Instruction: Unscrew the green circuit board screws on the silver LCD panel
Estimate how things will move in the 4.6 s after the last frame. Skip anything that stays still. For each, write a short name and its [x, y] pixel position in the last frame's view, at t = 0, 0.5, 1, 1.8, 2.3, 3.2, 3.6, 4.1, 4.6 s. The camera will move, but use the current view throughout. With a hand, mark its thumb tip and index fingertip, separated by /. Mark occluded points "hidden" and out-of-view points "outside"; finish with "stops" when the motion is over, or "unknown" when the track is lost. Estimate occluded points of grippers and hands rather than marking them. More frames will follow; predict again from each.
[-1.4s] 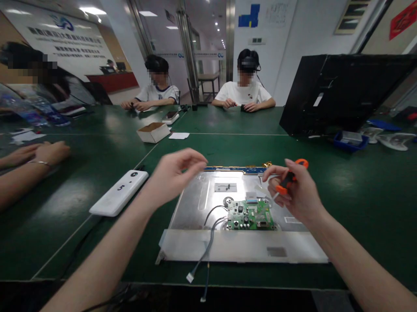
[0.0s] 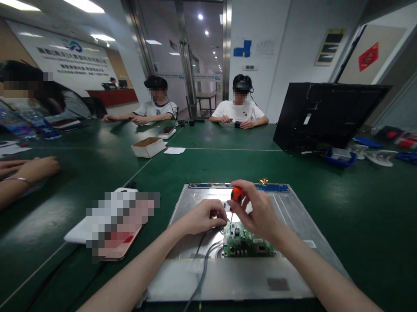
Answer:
orange and black screwdriver: [237, 198] [242, 196] [242, 191] [236, 199] [233, 197] [234, 200] [234, 199] [233, 196] [234, 196]
right hand: [230, 203]/[229, 188] [244, 188]/[247, 172] [236, 196]/[250, 173] [233, 205]/[238, 183] [231, 204]/[234, 181] [230, 205]/[233, 185] [231, 206]/[236, 184] [232, 204]/[234, 180] [234, 204]/[237, 179]

